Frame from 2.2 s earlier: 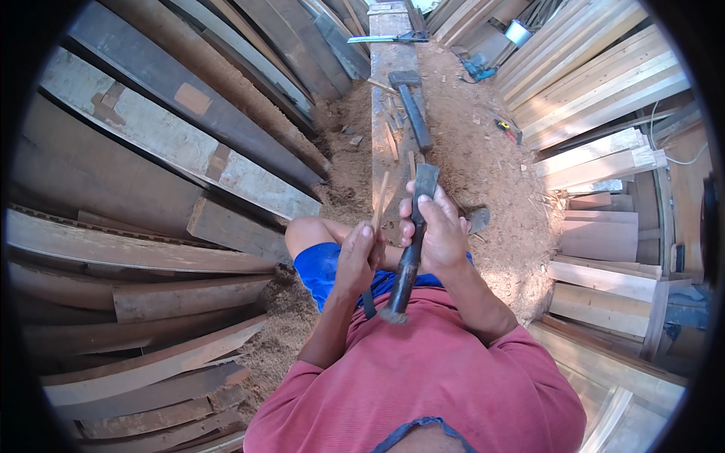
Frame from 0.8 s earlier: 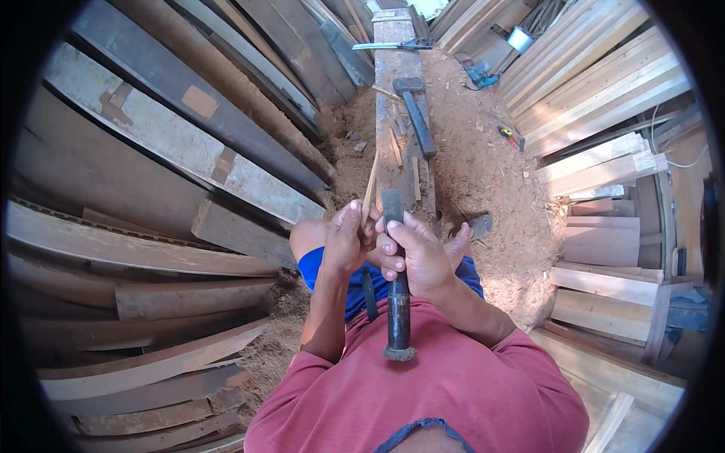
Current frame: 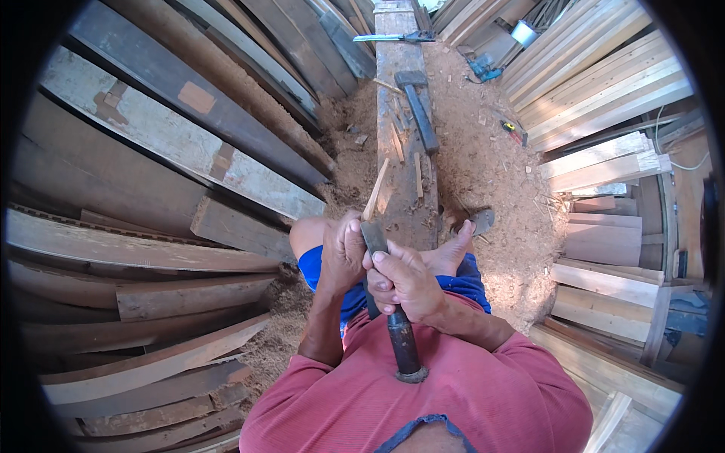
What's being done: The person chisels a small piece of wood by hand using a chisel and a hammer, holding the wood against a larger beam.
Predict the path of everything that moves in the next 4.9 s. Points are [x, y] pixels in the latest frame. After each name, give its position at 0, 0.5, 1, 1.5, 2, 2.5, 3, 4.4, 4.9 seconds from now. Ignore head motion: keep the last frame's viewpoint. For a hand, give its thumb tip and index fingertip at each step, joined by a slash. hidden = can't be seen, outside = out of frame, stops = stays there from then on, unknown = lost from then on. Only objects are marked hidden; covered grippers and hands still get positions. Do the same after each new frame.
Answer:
wide chisel with black handle: [392, 301] [429, 287] [400, 293] [423, 252] [403, 276] [391, 299] [404, 296] [390, 298] [423, 280]
thin tapered wooden stick: [375, 193] [386, 238] [390, 215] [384, 250] [381, 196] [383, 197] [385, 228] [385, 195] [367, 228]
left hand: [356, 218]/[368, 231] [367, 254]/[381, 271] [369, 235]/[374, 245] [364, 252]/[385, 273] [364, 210]/[382, 221] [359, 226]/[376, 238] [367, 248]/[379, 261] [359, 219]/[371, 222] [354, 247]/[367, 257]
right hand: [378, 255]/[370, 265] [440, 237]/[426, 245] [392, 246]/[385, 255] [409, 213]/[400, 212] [401, 219]/[388, 221] [383, 248]/[373, 257] [403, 241]/[389, 250] [377, 247]/[367, 254] [431, 226]/[416, 231]

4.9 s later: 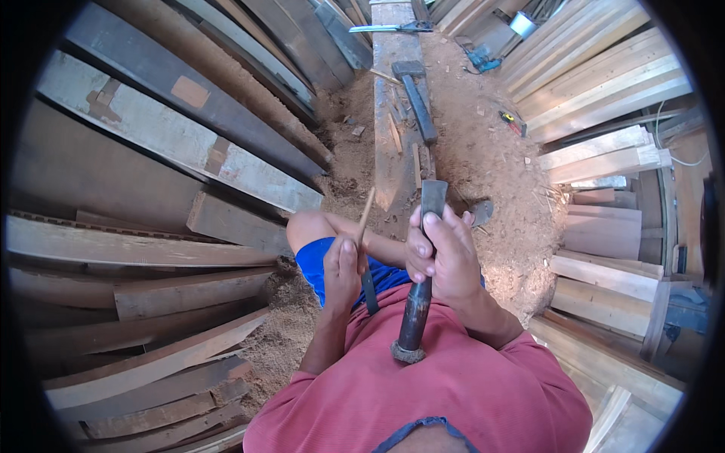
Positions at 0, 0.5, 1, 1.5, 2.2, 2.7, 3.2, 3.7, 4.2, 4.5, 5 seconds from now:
wide chisel with black handle: [423, 274] [406, 287] [440, 233] [433, 240] [387, 293] [431, 248] [437, 238] [410, 268] [447, 282] [430, 251] [436, 241]
thin tapered wooden stick: [364, 221] [383, 231] [403, 223] [396, 215] [383, 191] [388, 229] [403, 225] [384, 210] [375, 257] [401, 225] [405, 218]
left hand: [350, 240]/[364, 250] [362, 232]/[377, 248] [379, 238]/[387, 242] [377, 232]/[396, 248] [358, 213]/[370, 227] [372, 252]/[377, 257] [385, 242]/[394, 250] [368, 223]/[385, 233] [362, 266]/[376, 276] [383, 240]/[390, 242] [388, 228]/[406, 241]
right hand: [430, 218]/[414, 224] [402, 235]/[392, 244] [419, 200]/[419, 201] [419, 194]/[413, 193] [372, 238]/[363, 247] [415, 204]/[413, 207] [419, 199]/[414, 202] [412, 201]/[397, 206] [465, 222]/[447, 226] [422, 209]/[416, 208] [444, 192]/[431, 184]

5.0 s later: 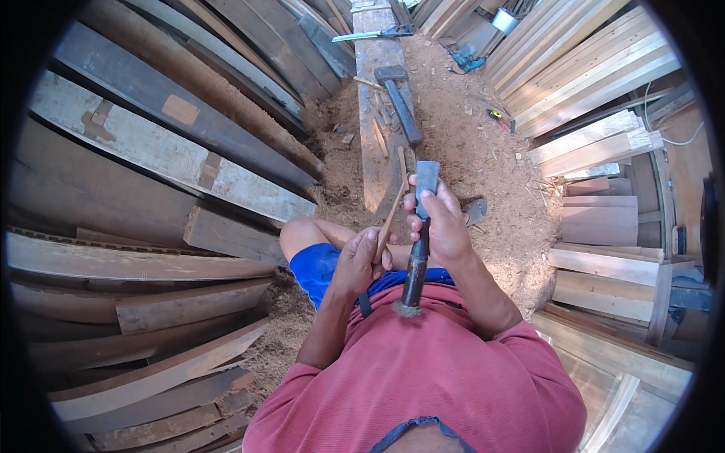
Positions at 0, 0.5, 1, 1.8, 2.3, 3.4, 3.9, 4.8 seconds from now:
wide chisel with black handle: [420, 240] [387, 288] [451, 240] [496, 254] [522, 265] [494, 295] [458, 235] [377, 267]
thin tapered wooden stick: [390, 220] [382, 185] [387, 249] [482, 221] hidden hidden hidden hidden
short squared wooden stick: [403, 166] [403, 166] [403, 166] [403, 166] [403, 166] [390, 172] [367, 183] [354, 183]
left hand: [373, 230]/[392, 242] [356, 202]/[372, 212] [365, 252]/[375, 260] [431, 222]/[428, 205] [421, 226]/[418, 218] [399, 183]/[391, 187] [362, 190]/[381, 195] [342, 195]/[361, 203]
right hand: [424, 191]/[413, 184] [378, 233]/[368, 242] [459, 195]/[441, 202] [480, 228]/[480, 234] [532, 231]/[526, 246] [493, 276]/[491, 278] [465, 205]/[456, 202] [369, 224]/[358, 224]

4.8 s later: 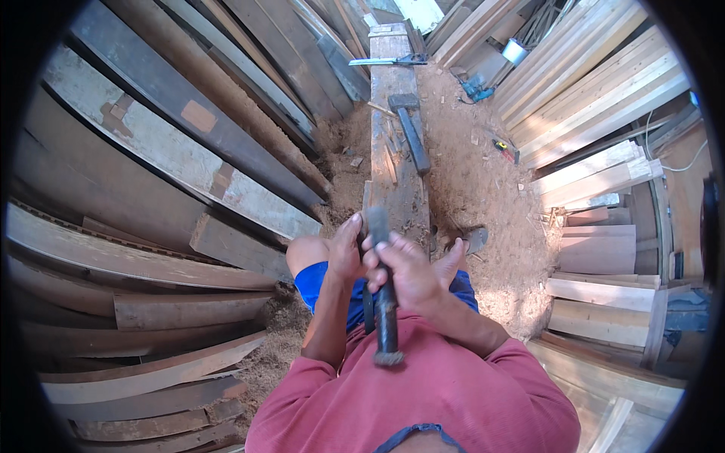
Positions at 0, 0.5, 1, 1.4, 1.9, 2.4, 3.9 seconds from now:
wide chisel with black handle: [384, 287] [444, 291] [369, 310] [415, 282] [375, 309] [399, 277] [428, 297]
short squared wooden stick: [366, 206] [365, 297] [354, 220] [351, 272] [363, 224] [345, 226] [373, 297]
left hand: [354, 217]/[372, 226] [360, 296]/[365, 310] [339, 232]/[359, 238] [349, 275]/[362, 289] [356, 246]/[369, 250] [339, 238]/[359, 251] [363, 300]/[370, 307]
right hand: [379, 246]/[369, 245] [454, 248]/[442, 250] [357, 271]/[350, 277] [413, 245]/[404, 249] [366, 271]/[359, 275] [397, 239]/[390, 241] [424, 260]/[415, 263]

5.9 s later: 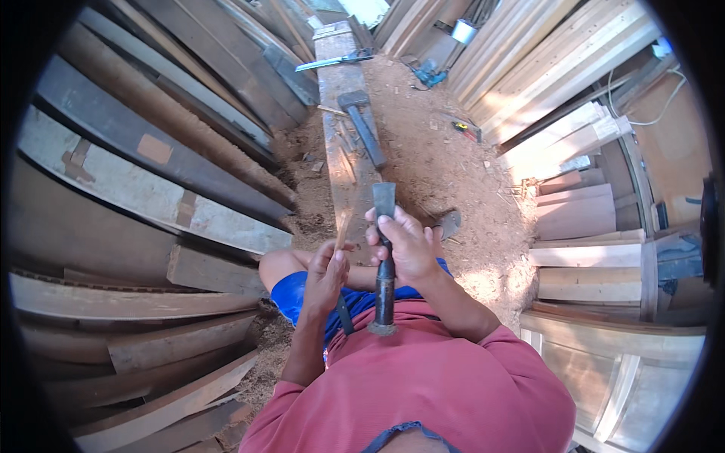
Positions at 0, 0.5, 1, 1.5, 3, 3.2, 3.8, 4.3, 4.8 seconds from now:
wide chisel with black handle: [385, 259] [380, 257] [339, 316] [423, 281] [372, 257] [363, 261] [385, 297] [348, 295] [383, 300]
short squared wooden stick: [342, 234] [353, 250] [316, 238] [345, 314] [344, 257] [331, 242] [354, 303] [317, 227] [350, 292]
left hand: [339, 252]/[350, 253] [348, 259]/[362, 266] [313, 260]/[321, 253] [345, 319]/[355, 326] [336, 265]/[355, 269] [322, 253]/[343, 262] [340, 315]/[346, 329] [308, 243]/[331, 248] [339, 305]/[347, 321]
right hand: [381, 216]/[371, 216] [358, 233]/[356, 231] [320, 280]/[314, 287] [431, 233]/[420, 241] [349, 238]/[345, 236] [366, 217]/[355, 214] [393, 251]/[379, 262] [334, 249]/[328, 253] [381, 258]/[373, 264]

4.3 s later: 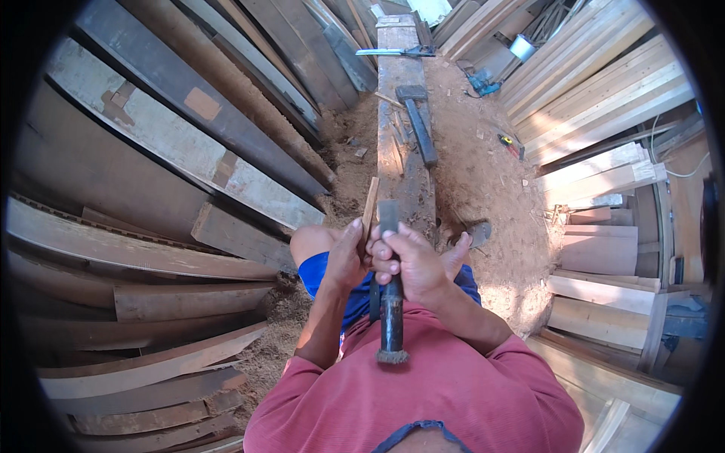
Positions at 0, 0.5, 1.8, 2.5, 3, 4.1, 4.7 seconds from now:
wide chisel with black handle: [391, 281] [432, 292] [387, 290] [399, 305] [398, 280] [439, 254] [429, 249]
short squared wooden stick: [369, 208] [387, 279] [366, 206] [388, 210] [377, 213] [381, 214] [404, 247]
left hand: [356, 222]/[379, 232] [373, 290]/[376, 307] [352, 222]/[369, 231] [370, 243]/[384, 252] [367, 231]/[382, 237] [372, 225]/[386, 238] [401, 244]/[408, 250]
right hand: [387, 232]/[380, 236] [440, 251]/[430, 255] [381, 241]/[372, 241] [392, 260]/[383, 269] [394, 234]/[386, 233] [442, 217]/[432, 209] [437, 274]/[435, 244]

